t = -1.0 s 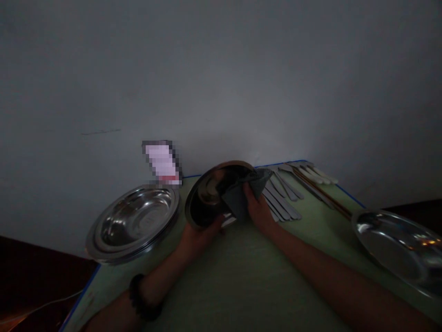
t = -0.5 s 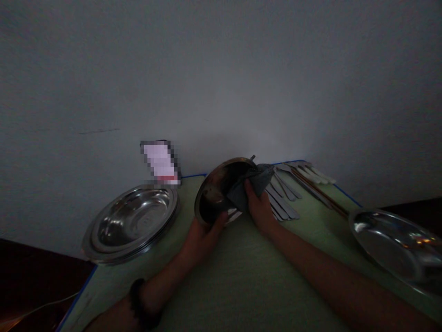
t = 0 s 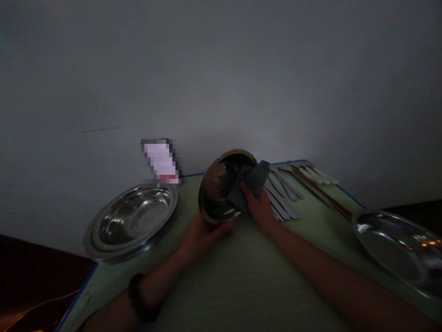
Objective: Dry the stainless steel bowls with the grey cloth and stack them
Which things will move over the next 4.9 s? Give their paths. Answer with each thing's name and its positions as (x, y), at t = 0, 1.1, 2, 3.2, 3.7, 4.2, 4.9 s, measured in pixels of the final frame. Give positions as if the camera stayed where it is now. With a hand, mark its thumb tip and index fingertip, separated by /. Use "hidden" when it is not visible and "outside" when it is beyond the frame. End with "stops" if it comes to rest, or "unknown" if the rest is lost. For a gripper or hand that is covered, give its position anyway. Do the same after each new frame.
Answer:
small stainless steel bowl: (227, 187) (219, 184) (218, 184) (217, 184) (216, 184) (223, 190) (222, 192)
grey cloth: (248, 184) (241, 186) (241, 187) (241, 187) (240, 187) (256, 179) (247, 180)
left hand: (234, 224)/(227, 221) (228, 215)/(225, 225) (228, 215)/(222, 226) (227, 215)/(222, 226) (227, 214)/(222, 226) (215, 205)/(211, 194) (225, 212)/(220, 198)
right hand: (241, 182)/(238, 187) (230, 192)/(231, 191) (230, 192)/(230, 191) (230, 193)/(230, 191) (230, 193)/(230, 191) (244, 184)/(247, 181) (238, 187)/(239, 187)

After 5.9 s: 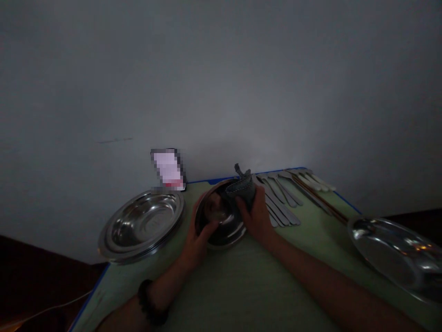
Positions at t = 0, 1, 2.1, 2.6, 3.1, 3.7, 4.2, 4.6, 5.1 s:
small stainless steel bowl: (222, 213) (234, 187) (230, 163) (239, 146) (230, 174) (221, 147) (226, 191) (221, 174) (228, 200)
grey cloth: (241, 188) (245, 152) (259, 137) (251, 157) (252, 141) (237, 161) (240, 159) (249, 150) (234, 163)
right hand: (239, 197)/(247, 186) (241, 158)/(254, 149) (251, 146)/(258, 138) (239, 158)/(238, 157) (245, 152)/(253, 143) (231, 157)/(229, 155) (241, 166)/(248, 161) (240, 155)/(247, 155) (232, 168)/(243, 164)

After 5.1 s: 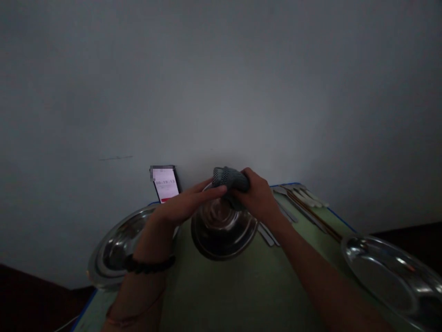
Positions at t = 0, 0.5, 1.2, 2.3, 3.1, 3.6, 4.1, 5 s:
small stainless steel bowl: (224, 219) (219, 173) (235, 201) (228, 178) (223, 196) (227, 174) (231, 187) (244, 190)
grey cloth: (230, 182) (239, 171) (242, 173) (247, 168) (237, 168) (238, 167) (239, 184) (231, 198)
left hand: (223, 183)/(234, 180) (206, 158)/(212, 146) (225, 190)/(236, 166) (216, 191)/(220, 150) (198, 188)/(223, 191) (207, 174)/(223, 154) (225, 190)/(229, 162) (216, 170)/(249, 175)
right hand: (229, 187)/(239, 183) (238, 175)/(243, 171) (244, 171)/(249, 165) (243, 173)/(248, 169) (241, 175)/(245, 156) (241, 179)/(251, 158) (244, 183)/(236, 176) (226, 176)/(224, 172)

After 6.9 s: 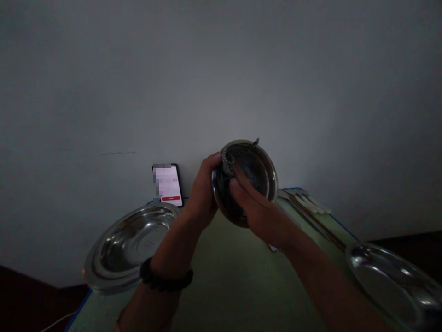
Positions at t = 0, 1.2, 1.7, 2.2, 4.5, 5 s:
small stainless steel bowl: (244, 183) (233, 180) (232, 170) (217, 162) (238, 181) (238, 170)
grey cloth: (238, 182) (246, 173) (223, 185) (236, 172) (232, 191) (238, 180)
left hand: (224, 155)/(237, 153) (215, 153)/(222, 155) (197, 152)/(204, 158) (185, 148)/(192, 152) (203, 171)/(191, 166) (213, 165)/(223, 172)
right hand: (227, 184)/(220, 160) (240, 195)/(238, 174) (215, 206)/(208, 187) (241, 193)/(227, 183) (242, 196)/(239, 201) (243, 189)/(238, 190)

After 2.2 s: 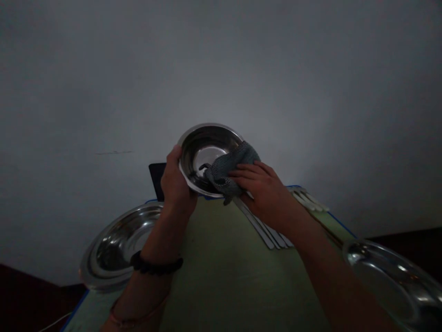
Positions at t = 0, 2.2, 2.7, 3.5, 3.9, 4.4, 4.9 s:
small stainless steel bowl: (212, 160) (234, 180) (234, 169) (246, 177) (241, 170) (220, 168) (218, 175)
grey cloth: (231, 171) (228, 189) (233, 178) (250, 176) (234, 182) (233, 187) (239, 186)
left hand: (180, 147)/(187, 151) (200, 170)/(188, 165) (208, 163)/(219, 170) (226, 154)/(242, 158) (213, 147)/(231, 150) (207, 151)/(212, 151) (208, 154)/(214, 154)
right hand: (237, 191)/(223, 182) (238, 195)/(236, 199) (239, 188)/(234, 188) (235, 186)/(239, 170) (217, 196)/(207, 174) (233, 192)/(230, 190) (258, 168)/(257, 165)

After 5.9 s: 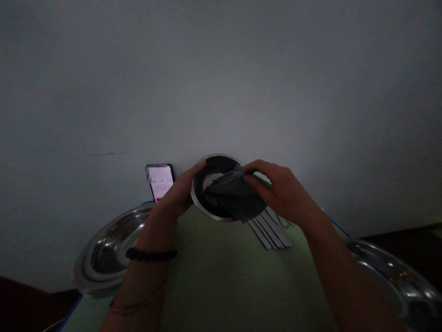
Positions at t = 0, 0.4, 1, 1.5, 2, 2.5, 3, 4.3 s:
small stainless steel bowl: (220, 188) (216, 185) (214, 184) (219, 196) (214, 189) (214, 186) (213, 181) (237, 210)
grey cloth: (236, 195) (233, 197) (240, 199) (240, 195) (245, 191) (235, 202) (230, 201) (247, 189)
left hand: (208, 163)/(219, 168) (201, 160)/(214, 166) (199, 159)/(209, 167) (215, 169)/(225, 176) (199, 164)/(212, 171) (197, 162)/(209, 169) (195, 160)/(206, 165) (217, 191)/(224, 178)
right hand: (246, 177)/(239, 176) (250, 212)/(236, 201) (270, 203)/(252, 197) (246, 171)/(246, 181) (266, 177)/(249, 166) (243, 193)/(227, 193) (244, 187)/(251, 181) (239, 181)/(248, 173)

